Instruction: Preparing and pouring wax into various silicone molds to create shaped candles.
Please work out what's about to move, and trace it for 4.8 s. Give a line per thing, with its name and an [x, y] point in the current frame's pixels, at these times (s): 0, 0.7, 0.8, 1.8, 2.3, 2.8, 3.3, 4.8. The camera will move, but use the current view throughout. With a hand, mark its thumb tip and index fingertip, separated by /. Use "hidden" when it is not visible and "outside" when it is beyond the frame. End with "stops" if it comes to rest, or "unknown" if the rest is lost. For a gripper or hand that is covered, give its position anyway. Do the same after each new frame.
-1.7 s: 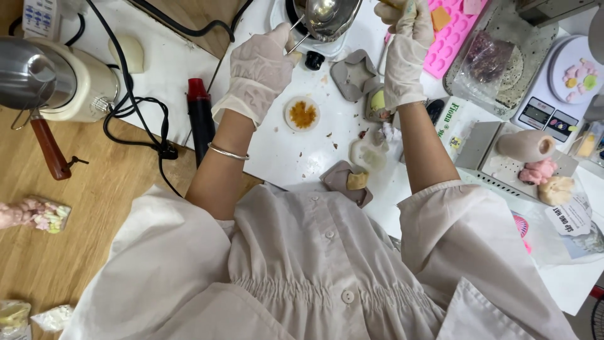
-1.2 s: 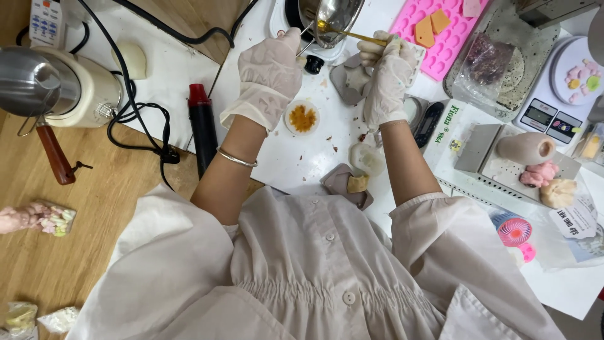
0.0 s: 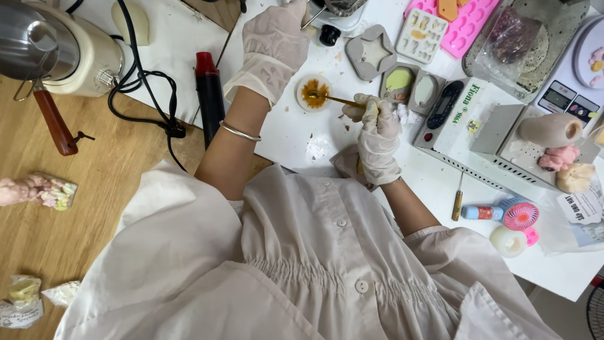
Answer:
long gold spoon: [343, 101] [384, 53] [397, 14] [369, 13] [361, 87] [358, 100] [358, 96] [353, 110]
right hand: [370, 104]/[360, 99] [426, 66]/[408, 58] [441, 32]/[420, 24] [418, 16]/[395, 15] [405, 88]/[385, 89] [392, 104]/[377, 102] [381, 106]/[375, 98] [374, 126]/[371, 118]

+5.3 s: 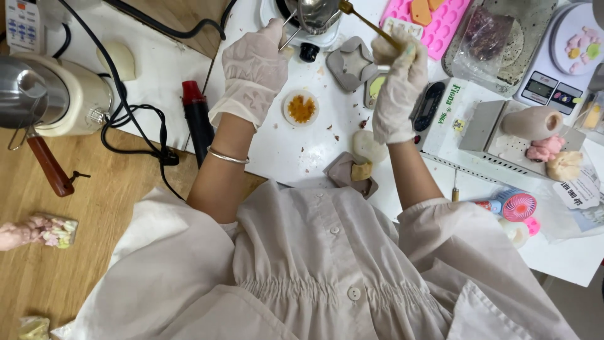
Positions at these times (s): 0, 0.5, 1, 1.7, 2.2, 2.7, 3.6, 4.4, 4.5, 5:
steel melting pot with wire handle: [319, 12] outside [324, 8] [321, 14] [318, 17] [317, 17] [319, 14] [320, 6] [320, 6] outside
long gold spoon: [372, 26] [348, 18] [346, 33] [340, 117] [340, 119] [340, 116] [337, 108] [315, 102] [316, 98] outside
right hand: [408, 47]/[396, 36] [387, 23]/[370, 20] [393, 37]/[373, 37] [374, 120]/[360, 117] [366, 129]/[359, 121] [365, 126]/[359, 118] [363, 118]/[356, 112] [336, 111]/[331, 104] [347, 108]/[341, 102] [407, 9]/[388, 2]

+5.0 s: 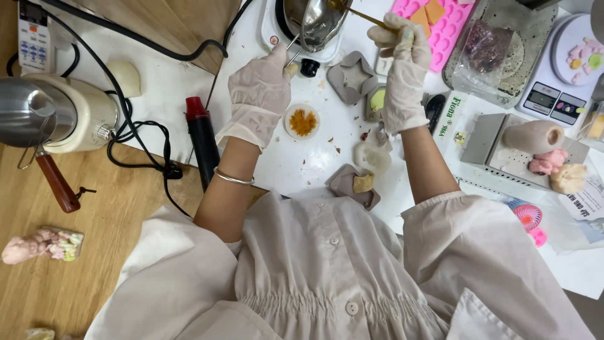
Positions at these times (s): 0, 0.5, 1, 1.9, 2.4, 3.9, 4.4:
steel melting pot with wire handle: [324, 21] [323, 22] [323, 32] [253, 56] [251, 58] [299, 71] [304, 75]
long gold spoon: [366, 17] [350, 31] [348, 51] [319, 147] [322, 154] [426, 171] [430, 175]
left hand: [296, 66]/[283, 62] [295, 68]/[282, 64] [293, 71]/[284, 59] [243, 123]/[233, 124] [240, 128]/[230, 129] [280, 145]/[274, 142] [283, 148]/[277, 144]
right hand: [410, 26]/[391, 20] [387, 35]/[370, 32] [395, 49]/[372, 50] [347, 143]/[339, 137] [344, 153]/[340, 144] [416, 193]/[407, 185] [382, 193]/[382, 180]

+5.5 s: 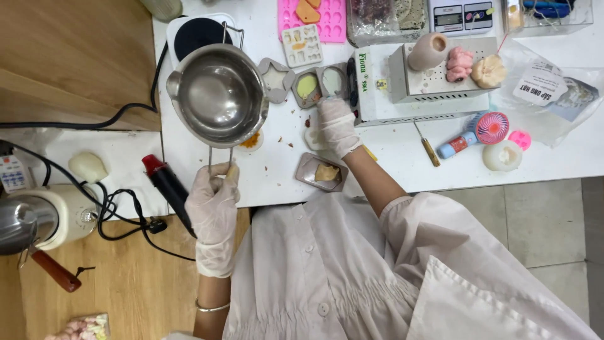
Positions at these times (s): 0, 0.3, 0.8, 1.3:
steel melting pot with wire handle: [219, 95] [232, 93] [288, 98] [298, 110]
crumpled stained tissue: [332, 92] [331, 85] [290, 71] [287, 132]
left hand: [236, 170]/[233, 169] [252, 163]/[255, 160] [290, 173]/[292, 172] [295, 186]/[294, 184]
right hand: [316, 123]/[322, 114] [343, 78]/[342, 76] [287, 85]/[285, 77] [294, 131]/[290, 131]

